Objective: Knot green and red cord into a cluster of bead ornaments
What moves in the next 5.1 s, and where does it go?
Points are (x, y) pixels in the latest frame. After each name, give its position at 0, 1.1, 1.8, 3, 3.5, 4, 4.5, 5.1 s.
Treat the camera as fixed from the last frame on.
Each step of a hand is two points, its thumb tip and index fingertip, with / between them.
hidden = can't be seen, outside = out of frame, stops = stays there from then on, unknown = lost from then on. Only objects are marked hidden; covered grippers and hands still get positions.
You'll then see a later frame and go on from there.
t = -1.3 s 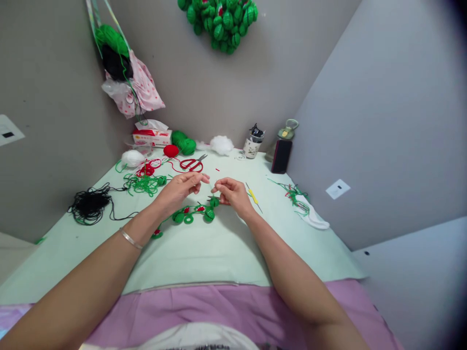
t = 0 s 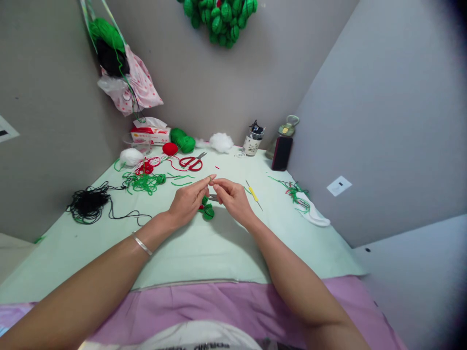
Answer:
left hand: (206, 188)/(214, 176) (207, 190)/(214, 175) (207, 190)/(214, 176) (208, 189)/(214, 178) (204, 190)/(214, 179) (202, 190)/(214, 180) (203, 184)/(208, 184) (207, 184)/(205, 185)

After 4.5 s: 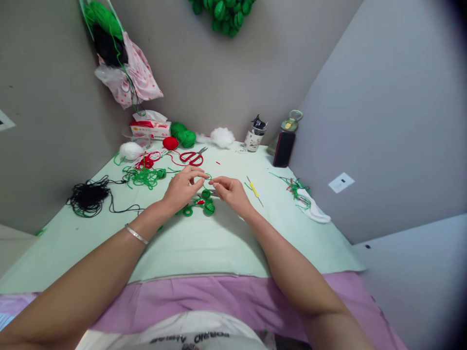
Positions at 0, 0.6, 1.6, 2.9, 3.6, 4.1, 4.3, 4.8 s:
green and red crocheted ornament string: (199, 205) (199, 205) (199, 205) (198, 207) (197, 193) stops
small green crocheted ball with yarn tail: (207, 194) (207, 195) (207, 193) (220, 198) stops
left hand: (204, 179)/(209, 179) (207, 178)/(206, 180) (211, 187)/(212, 174) (197, 202)/(197, 205) (210, 183)/(213, 175) (210, 183)/(215, 171) stops
right hand: (215, 185)/(209, 186) (212, 187)/(206, 186) (218, 177)/(219, 181) (230, 169)/(231, 172) (226, 171)/(227, 171) (221, 175)/(223, 176) (221, 175)/(223, 176) (221, 177)/(220, 177)

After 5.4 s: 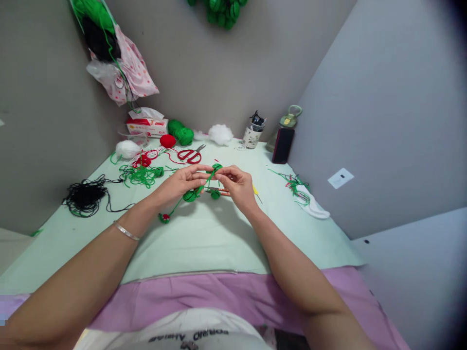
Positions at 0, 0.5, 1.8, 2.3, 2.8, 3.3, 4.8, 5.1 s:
green and red crocheted ornament string: (195, 192) (196, 194) (194, 188) (195, 197) (200, 207) (203, 200) (197, 184) (198, 183)
small green crocheted ball with yarn tail: (215, 194) (214, 194) (206, 192) (207, 200) (207, 212) (222, 200) hidden hidden
left hand: (209, 181)/(215, 168) (210, 186)/(215, 172) (207, 175)/(208, 176) (211, 186)/(209, 191) (218, 198)/(215, 203) (214, 193)/(217, 193) (202, 164)/(204, 178) (203, 165)/(207, 173)
right hand: (217, 175)/(216, 176) (215, 178)/(214, 179) (218, 172)/(217, 182) (211, 182)/(206, 184) (226, 167)/(225, 171) (234, 162)/(233, 163) (213, 183)/(210, 185) (213, 181)/(212, 183)

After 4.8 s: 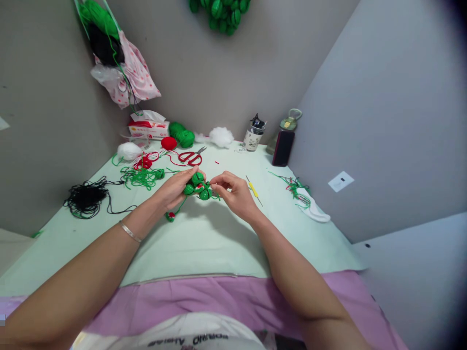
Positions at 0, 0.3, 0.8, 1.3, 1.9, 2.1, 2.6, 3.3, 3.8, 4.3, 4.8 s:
green and red crocheted ornament string: (197, 187) (199, 186) (209, 188) (209, 187) (213, 200) (213, 199) (212, 195) (212, 202) (213, 199) (210, 186) (208, 185)
left hand: (203, 167)/(205, 180) (203, 168)/(207, 176) (209, 182)/(211, 174) (211, 186)/(211, 176) (214, 196)/(215, 194) (213, 194)/(213, 192) (214, 191)/(217, 187) (214, 198)/(217, 195) (216, 195)/(219, 193) (209, 180)/(211, 173) (205, 175)/(209, 169)
right hand: (213, 185)/(210, 188) (213, 184)/(212, 186) (216, 181)/(216, 182) (218, 182)/(214, 179) (219, 191)/(216, 193) (215, 190)/(213, 192) (219, 180)/(218, 183) (222, 175)/(225, 179) (237, 163)/(240, 171) (222, 175)/(221, 177) (219, 182)/(215, 185)

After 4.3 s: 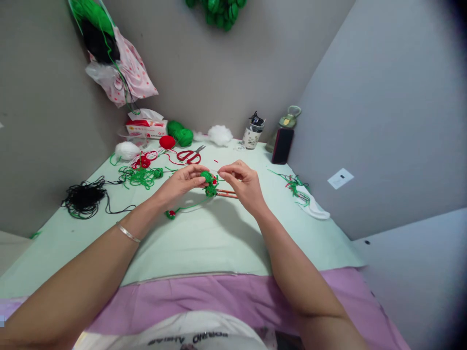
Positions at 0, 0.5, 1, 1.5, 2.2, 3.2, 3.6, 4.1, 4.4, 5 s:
left hand: (207, 178)/(210, 172) (204, 174)/(207, 168) (209, 180)/(207, 174) (206, 177)/(204, 170) (212, 184)/(209, 178) (213, 185)/(215, 180) (209, 181)/(211, 175) stops
right hand: (221, 173)/(219, 175) (217, 181)/(214, 183) (215, 182)/(212, 184) (215, 180)/(210, 179) (215, 182)/(213, 179) (231, 163)/(232, 166) (236, 165)/(232, 166) (218, 183)/(212, 184) stops

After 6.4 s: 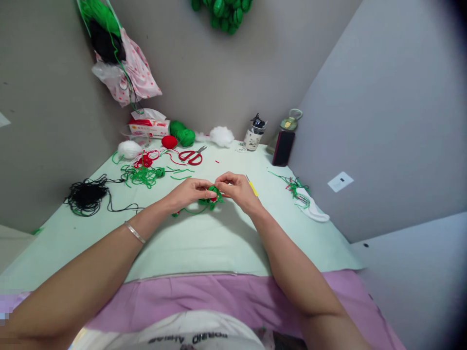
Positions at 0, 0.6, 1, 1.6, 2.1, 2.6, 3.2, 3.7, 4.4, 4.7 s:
green and red crocheted ornament string: (210, 198) (207, 209) (203, 206) (196, 196) (194, 192) (198, 195) (198, 196) (193, 183) stops
orange thread snips: (225, 194) (225, 194) (225, 194) (225, 194) (228, 174) (216, 180) (220, 176) (225, 200) stops
left hand: (217, 194)/(218, 193) (219, 194)/(219, 200) (217, 193)/(223, 187) (209, 180)/(217, 175) (207, 178)/(210, 165) (211, 187)/(215, 168) (211, 186)/(214, 169) (190, 163)/(190, 152) (177, 159)/(178, 147) (182, 198)/(179, 198)
right hand: (216, 183)/(216, 184) (230, 168)/(234, 174) (232, 170)/(232, 170) (225, 185)/(225, 184) (234, 175)/(228, 178) (217, 182)/(218, 190) (220, 175)/(220, 185) (229, 184)/(226, 188) (237, 185)/(233, 189) (233, 184)/(228, 182)

